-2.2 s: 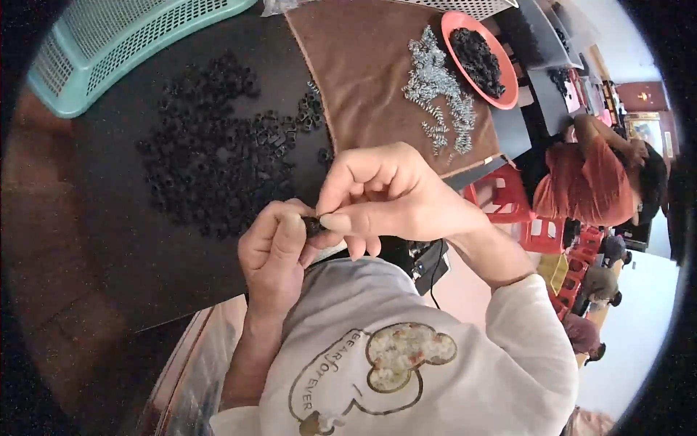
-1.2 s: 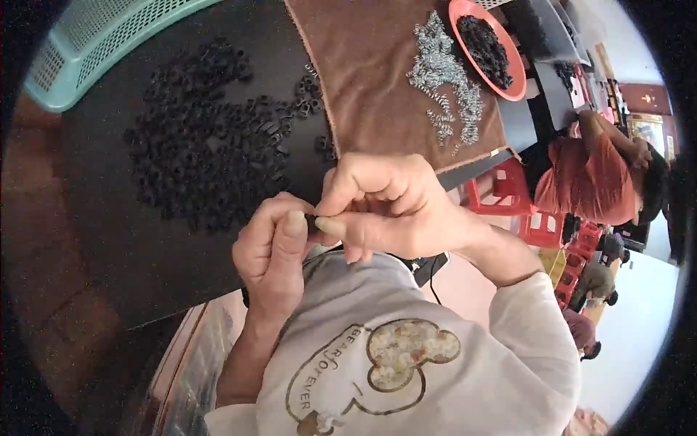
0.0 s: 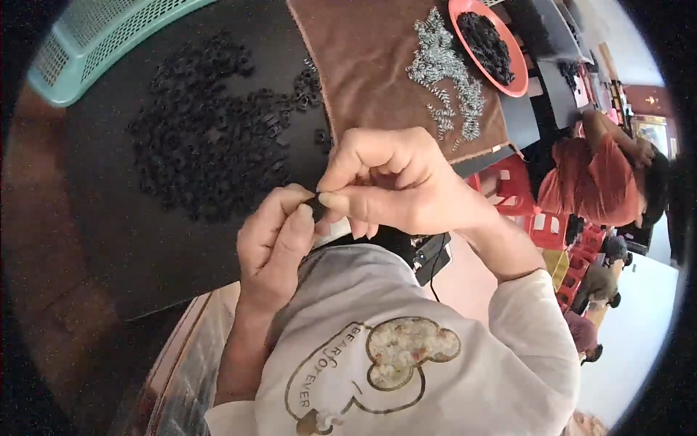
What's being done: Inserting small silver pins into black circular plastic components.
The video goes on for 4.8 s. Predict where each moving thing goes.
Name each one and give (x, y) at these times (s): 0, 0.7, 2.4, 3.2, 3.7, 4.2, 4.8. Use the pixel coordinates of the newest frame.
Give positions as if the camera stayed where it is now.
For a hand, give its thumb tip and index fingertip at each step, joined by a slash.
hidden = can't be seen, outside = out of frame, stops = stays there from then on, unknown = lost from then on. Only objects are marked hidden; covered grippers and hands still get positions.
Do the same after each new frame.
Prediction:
black round plastic housing: (314, 208) (335, 224) (324, 226) (329, 227) (330, 226) (332, 224) (336, 231)
left hand: (294, 208)/(307, 194) (327, 226)/(339, 223) (303, 217)/(330, 218) (315, 229)/(330, 216) (314, 224)/(331, 222) (317, 229)/(331, 211) (320, 225)/(338, 218)
right hand: (335, 199)/(335, 205) (350, 224)/(348, 219) (342, 216)/(340, 215) (348, 215)/(342, 211) (353, 210)/(345, 211) (354, 221)/(341, 204) (358, 233)/(336, 219)

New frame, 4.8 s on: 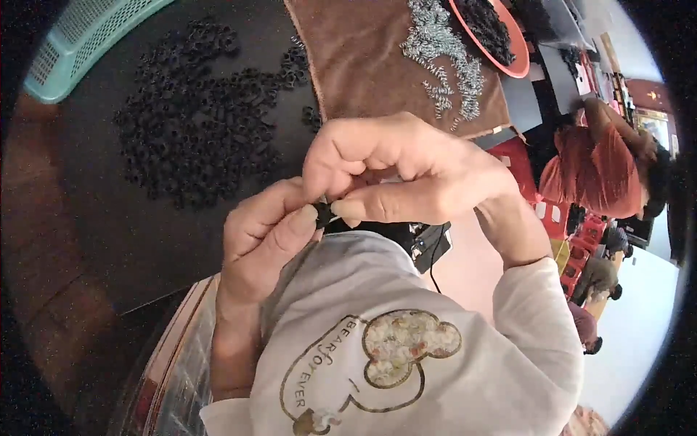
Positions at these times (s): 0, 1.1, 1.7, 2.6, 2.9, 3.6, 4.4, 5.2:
black round plastic housing: (322, 216) (302, 184) (317, 200) (309, 185) (304, 182) (367, 127) hidden hidden
left hand: (306, 209)/(326, 202) (289, 189)/(306, 181) (300, 194)/(317, 198) (294, 189)/(309, 189) (287, 187)/(292, 166) (291, 193)/(308, 173) (293, 189)/(316, 179) (318, 214)/(328, 206)
right hand: (346, 217)/(322, 202) (320, 188)/(311, 177) (320, 218)/(312, 164) (320, 209)/(322, 162) (315, 205)/(321, 163) (350, 170)/(363, 114) (500, 253)/(492, 248) (310, 54)/(287, 31)

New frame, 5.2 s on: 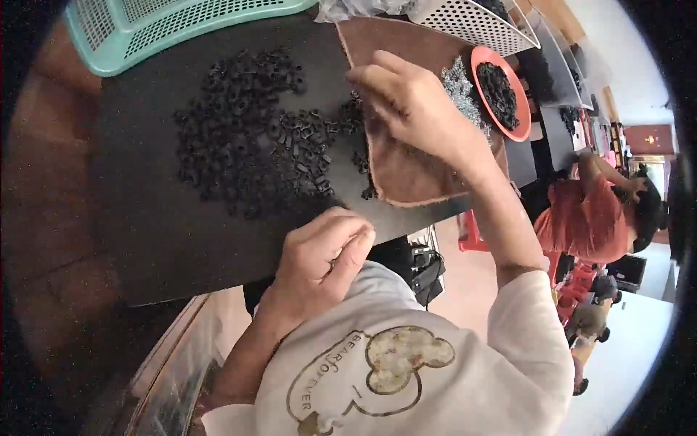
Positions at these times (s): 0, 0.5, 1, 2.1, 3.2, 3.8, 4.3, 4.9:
black round plastic housing: hidden hidden hidden (297, 195) (300, 199) (322, 198) (333, 199) (335, 217)
small silver spring: hidden hidden hidden hidden (337, 162) (345, 185) hidden hidden
left hand: (364, 237)/(370, 232) (357, 230)/(359, 228) (353, 226)/(358, 227) (296, 199)/(304, 175) (284, 202)/(301, 182) (304, 191)/(323, 178) (311, 194)/(332, 182) (306, 205)/(333, 200)
right hand: (373, 109)/(359, 87) (357, 110)/(347, 98) (311, 88)/(300, 75) (334, 41)/(324, 27) (355, 151)/(352, 151) (364, 181)/(354, 179) (351, 198)/(343, 186) (350, 228)/(335, 195)

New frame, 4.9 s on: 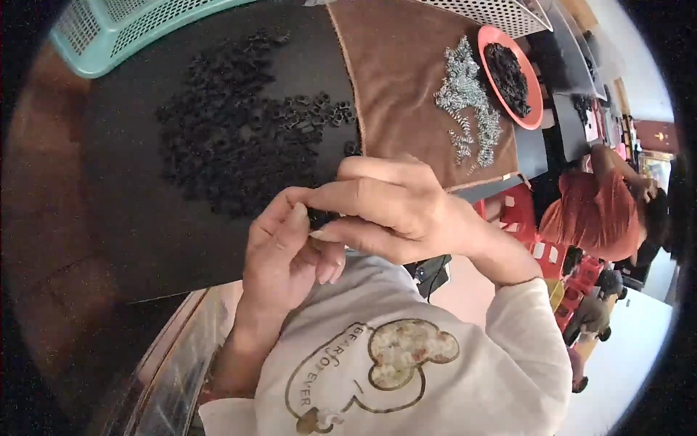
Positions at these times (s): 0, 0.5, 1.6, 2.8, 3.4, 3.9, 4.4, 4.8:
black round plastic housing: (317, 218) (305, 218) (294, 215) (296, 211) (309, 220) (303, 210) (327, 214) (327, 220)
small black plastic insert: hidden hidden (296, 99) (306, 207) (317, 213) (310, 201) hidden hidden
left hand: (287, 206)/(318, 198) (282, 213)/(307, 209) (268, 210)/(296, 208) (275, 205)/(299, 197) (291, 211)/(312, 207) (287, 208)/(303, 203) (313, 213)/(334, 222) (308, 220)/(324, 214)
right hand: (332, 231)/(313, 197) (302, 59)/(294, 43) (312, 105)/(307, 86) (323, 214)/(315, 206) (331, 225)/(314, 209) (329, 212)/(313, 187) (340, 243)/(344, 201) (340, 236)/(336, 198)

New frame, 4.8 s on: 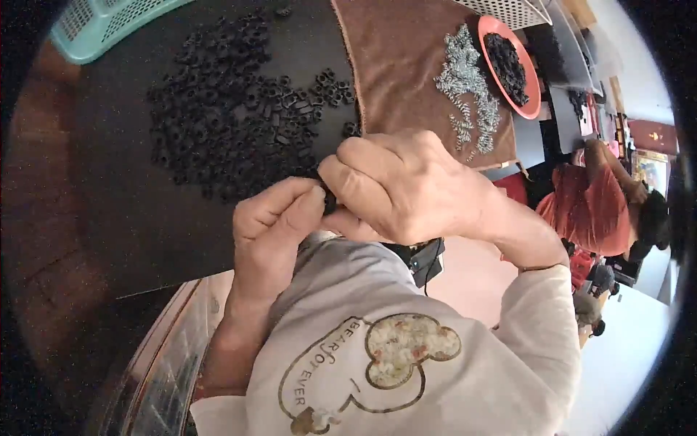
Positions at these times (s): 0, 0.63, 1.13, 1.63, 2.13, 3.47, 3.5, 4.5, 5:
black round plastic housing: (328, 201) (453, 94) hidden hidden hidden hidden hidden hidden hidden
left hand: (308, 201)/(324, 195) (300, 196)/(329, 180) (296, 195)/(326, 187) (318, 201)/(336, 195) (324, 202)/(342, 197) (311, 195)/(325, 209) (306, 197)/(321, 212) (303, 192)/(321, 215) (299, 191)/(317, 213)
right hand: (342, 219)/(338, 176) (426, 130)/(442, 96) (525, 75)/(526, 73) (331, 70)/(328, 53) (312, 53)/(307, 41) (383, 197)/(380, 161) (410, 162)/(411, 132) (449, 116)/(450, 102) (447, 108)/(445, 90)

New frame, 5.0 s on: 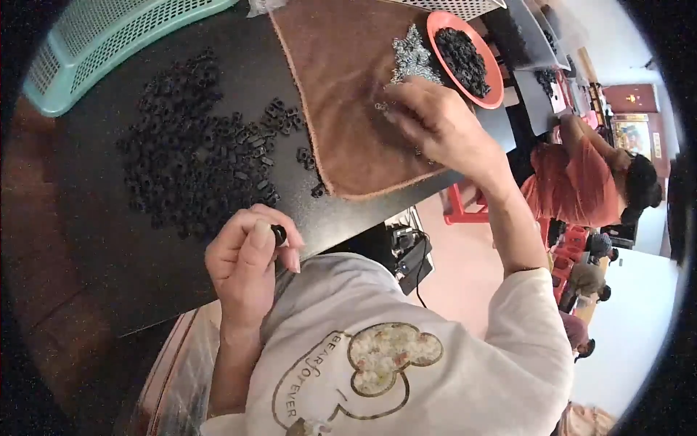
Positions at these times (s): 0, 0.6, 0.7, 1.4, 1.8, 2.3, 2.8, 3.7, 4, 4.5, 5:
black round plastic housing: (278, 234) (275, 232) (278, 232) (331, 202) (360, 170) (394, 134) (402, 149) (368, 127) (351, 121) (327, 195) (271, 230)
small silver spring: hidden (389, 93) (392, 92) hidden hidden (393, 117) (395, 123) (406, 102) (386, 113) hidden hidden
left hand: (258, 225)/(280, 241) (251, 221)/(282, 236) (252, 221)/(283, 235) (310, 202)/(332, 204) (414, 137)/(407, 149) (391, 110)/(395, 140) (399, 130)/(396, 152) (369, 107)/(373, 102) (336, 92)/(355, 122) (296, 172)/(322, 201) (246, 219)/(270, 231)
right hand: (399, 116)/(394, 98) (402, 103)/(397, 88) (401, 105)/(397, 88) (396, 102)/(390, 95) (396, 103)/(388, 98) (393, 101)/(386, 81) (400, 115)/(394, 134) (420, 104)/(416, 102) (404, 110)/(400, 104) (344, 195)/(345, 183) (289, 240)/(274, 209)

